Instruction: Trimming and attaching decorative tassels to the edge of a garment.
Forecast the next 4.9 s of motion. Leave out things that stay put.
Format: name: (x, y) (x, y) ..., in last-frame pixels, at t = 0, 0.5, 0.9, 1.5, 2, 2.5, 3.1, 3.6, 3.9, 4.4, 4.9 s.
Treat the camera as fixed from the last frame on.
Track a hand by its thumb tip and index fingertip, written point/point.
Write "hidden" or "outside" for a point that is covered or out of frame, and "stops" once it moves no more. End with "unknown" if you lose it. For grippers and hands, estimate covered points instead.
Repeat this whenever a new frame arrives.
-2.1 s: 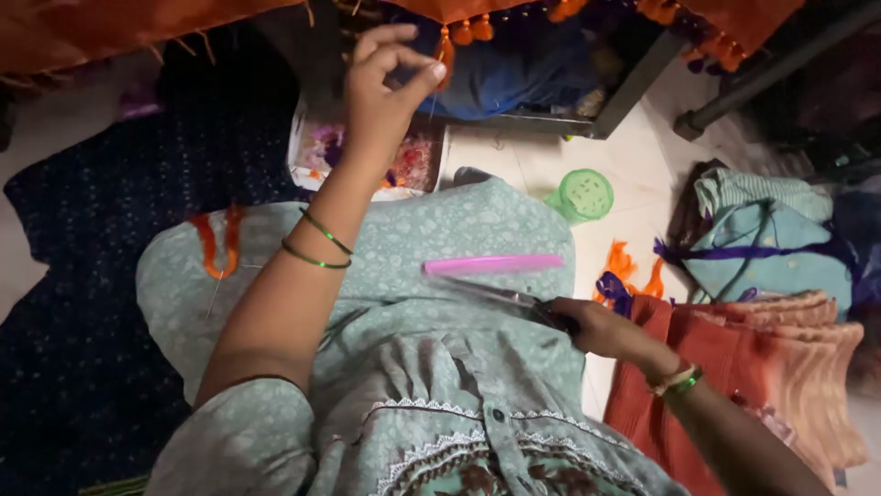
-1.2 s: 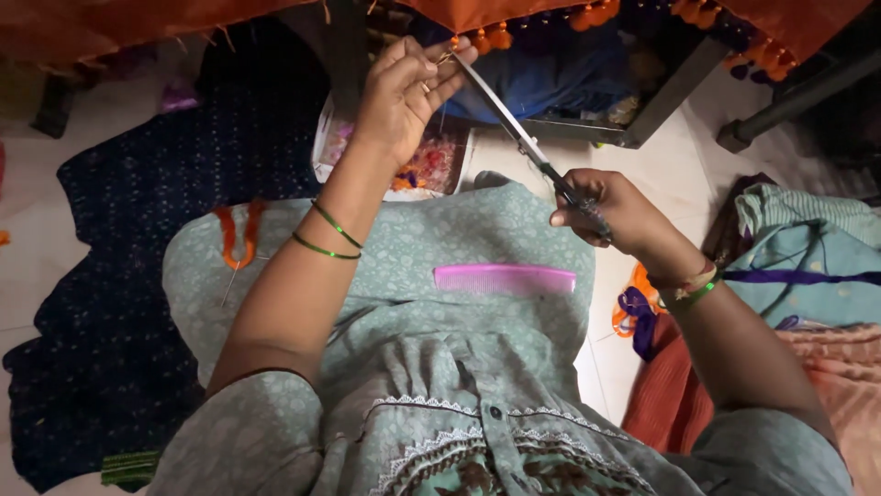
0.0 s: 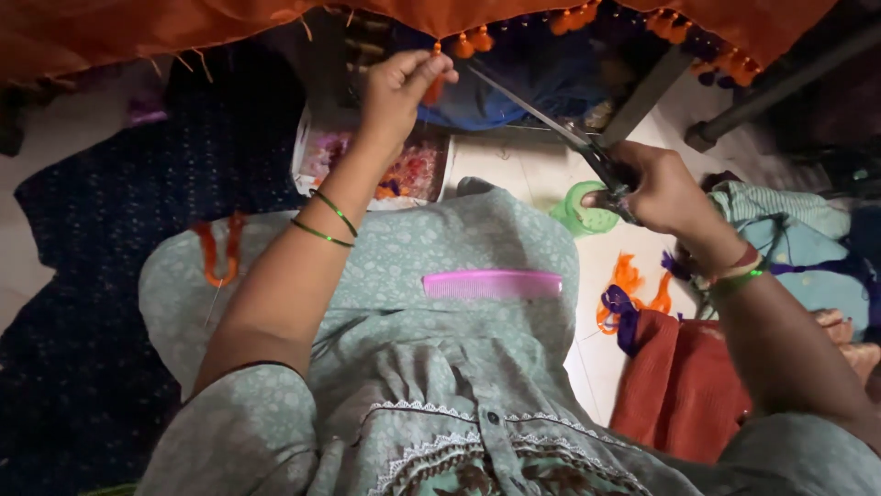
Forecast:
black-handled scissors: (578, 143) (537, 115) (529, 119) (524, 336) stops
orange saree with gold stripes: (406, 14) (395, 19) outside outside outside outside outside (411, 26) (411, 25) (360, 65) (353, 67)
orange tassel thread with needle: (434, 85) (438, 93) (433, 108) (427, 134) (411, 171) (452, 193) (485, 203) (485, 206) (462, 189) (465, 144) (469, 152)
left hand: (439, 59)/(448, 64) (438, 83)/(443, 89) (434, 89)/(438, 90) (416, 107)/(428, 107) (385, 155)/(395, 151) (446, 212)/(453, 190) (442, 114)/(429, 76) (423, 113)/(425, 120) (428, 122)/(429, 127) (437, 140)/(437, 133) (436, 145)/(433, 143)
right hand: (585, 202)/(601, 164) (556, 172)/(589, 134) (566, 165)/(573, 137) (519, 309)/(511, 295) (453, 194)/(446, 198) (454, 199)/(463, 192) (503, 170)/(508, 166) (491, 179)/(496, 177) (463, 172)/(471, 163) (485, 142)/(463, 124) (482, 135)/(464, 125)

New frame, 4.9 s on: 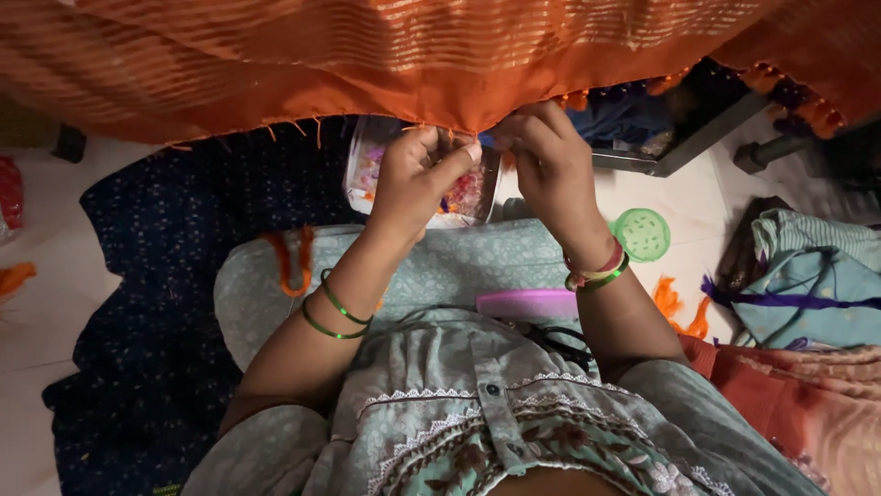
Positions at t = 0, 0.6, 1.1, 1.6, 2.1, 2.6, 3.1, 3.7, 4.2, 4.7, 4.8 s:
orange saree with gold stripes: (427, 61) (416, 63) (414, 63) (414, 64) (412, 65) (435, 46) (457, 57) (468, 54) (451, 55) (445, 64) (444, 62)
orange tassel thread with needle: (505, 157) hidden hidden hidden hidden hidden (460, 184) (469, 178) (463, 165) stops
left hand: (473, 150)/(471, 148) (474, 150)/(468, 154) (474, 153)/(469, 156) (475, 154)/(469, 158) (475, 154)/(469, 158) (473, 160)/(472, 162) (473, 133)/(481, 115) (481, 143)/(494, 139) (483, 119)/(496, 124) (474, 117)/(489, 127) (475, 127)/(487, 139)
right hand: (519, 141)/(502, 131) (514, 139)/(502, 125) (505, 139)/(498, 124) (513, 137)/(499, 126) (509, 135)/(498, 126) (490, 171)/(472, 146) (500, 159)/(502, 149) (512, 144)/(523, 133) (519, 124)/(524, 124) (509, 130)/(515, 136) (525, 108)/(544, 105)

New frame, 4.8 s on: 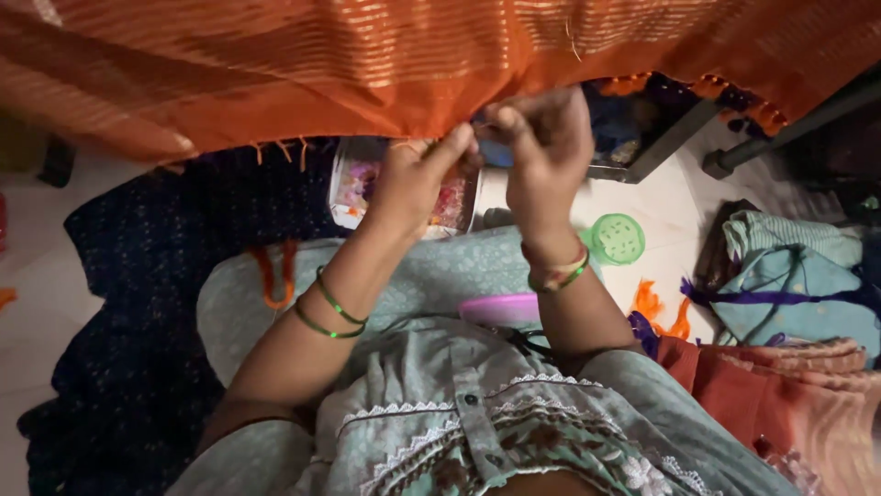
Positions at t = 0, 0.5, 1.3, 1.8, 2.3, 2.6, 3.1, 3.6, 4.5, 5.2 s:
orange saree with gold stripes: (413, 66) (415, 70) (409, 72) (408, 72) (415, 69) (423, 53) (436, 46) (433, 43) (434, 47) (432, 55)
orange tassel thread with needle: (454, 168) (453, 158) (466, 142) (465, 142) (461, 156) (459, 152) (463, 139) (446, 135) hidden hidden
left hand: (458, 129)/(471, 141) (463, 122)/(474, 120) (457, 130)/(474, 124) (448, 131)/(472, 121) (451, 146)/(466, 150) (446, 146)/(463, 157) (454, 145)/(459, 150) (448, 151)/(449, 150) (434, 137)/(438, 135) (455, 147)/(454, 135)
right hand: (507, 109)/(525, 106) (523, 87)/(542, 89) (560, 108)/(574, 110) (555, 139)/(569, 134) (444, 225)/(466, 213) (490, 160)/(491, 151) (472, 149)/(455, 152) (457, 132)/(449, 145) (462, 134)/(449, 148) (459, 115)/(447, 126)

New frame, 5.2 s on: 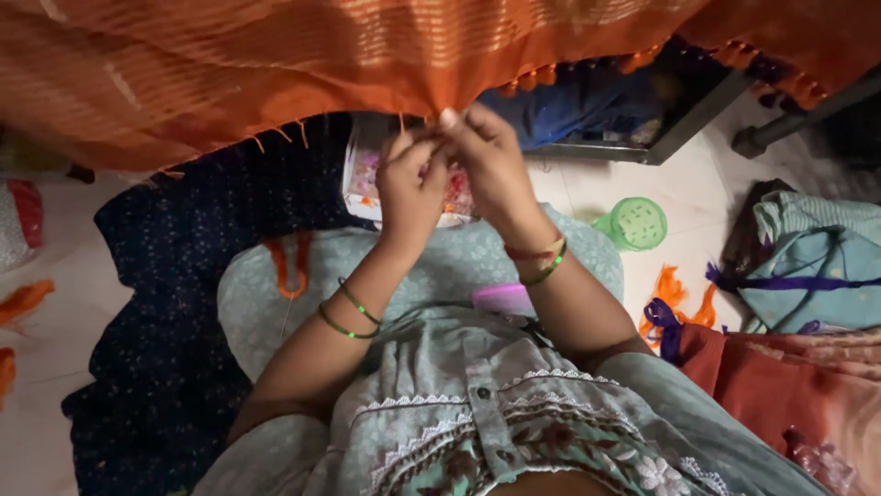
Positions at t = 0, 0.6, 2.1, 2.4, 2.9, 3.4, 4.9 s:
orange saree with gold stripes: (420, 55) (421, 45) (412, 46) (414, 42) (415, 38) (413, 41) (384, 61)
left hand: (448, 147)/(446, 135) (444, 138)/(453, 141) (432, 137)/(429, 133) (433, 137)/(430, 135) (415, 128)/(425, 128) (411, 126)/(422, 125) (420, 129)/(433, 133)
right hand: (450, 115)/(439, 126) (455, 137)/(429, 149) outside (544, 38)/(546, 39) (456, 182)/(458, 186) (624, 142)/(606, 139) (472, 211)/(463, 183)

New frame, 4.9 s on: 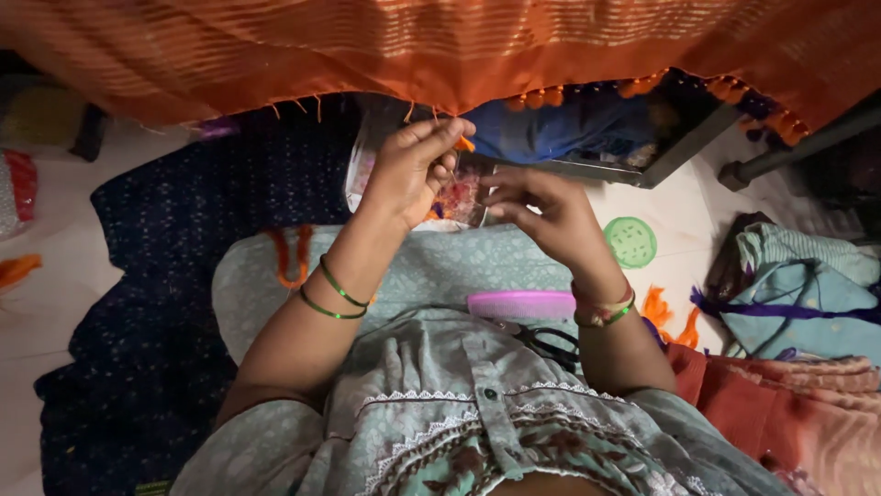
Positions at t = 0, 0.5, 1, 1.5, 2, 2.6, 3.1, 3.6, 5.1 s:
orange saree with gold stripes: (427, 52) (458, 23) (451, 30) (424, 29) (453, 36) (452, 41) (444, 23) (461, 31) (462, 37)
orange tassel thread with needle: (464, 143) (456, 144) (454, 139) (451, 133) (448, 128) (442, 127) (447, 125) (453, 123) (462, 121)
left hand: (453, 123)/(466, 129) (455, 128)/(458, 133) (447, 147)/(453, 144) (426, 125)/(422, 111) (438, 135)/(442, 133) (437, 134)/(437, 131) (438, 127)/(432, 124) (443, 132)/(446, 128) (457, 133)/(455, 128)
right hand: (497, 210)/(491, 182) (478, 191)/(478, 179) (452, 143)/(461, 119) (429, 88)/(433, 79) (447, 147)/(453, 119) (476, 164)/(466, 154) (434, 103)/(442, 88) (462, 139)/(457, 115) (473, 119)/(468, 124)

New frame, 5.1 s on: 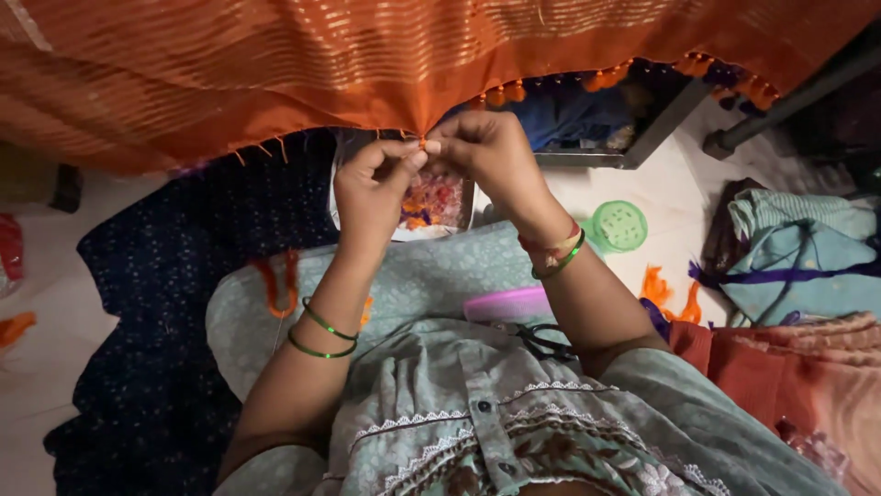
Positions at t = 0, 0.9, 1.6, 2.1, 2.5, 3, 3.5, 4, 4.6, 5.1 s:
orange saree with gold stripes: (410, 63) (404, 86) (399, 83) (406, 80) (409, 80) (396, 79) (397, 81) (390, 83) (394, 88) (397, 78)
left hand: (420, 155)/(418, 150) (397, 126)/(410, 145) (412, 151)/(406, 152) (431, 169)/(427, 165) (433, 165)/(428, 158) (411, 157)/(408, 157) (419, 179)/(416, 171) (440, 186)/(437, 176) (407, 161)/(412, 148) (401, 145)/(392, 149)
right hand: (432, 141)/(429, 146) (439, 143)/(440, 145) (430, 149)/(433, 149) (437, 151)/(446, 147) (448, 159)/(439, 147) (428, 168)/(410, 150) (444, 149)/(437, 143) (436, 160)/(439, 165) (444, 155)/(447, 151) (459, 168)/(436, 158)

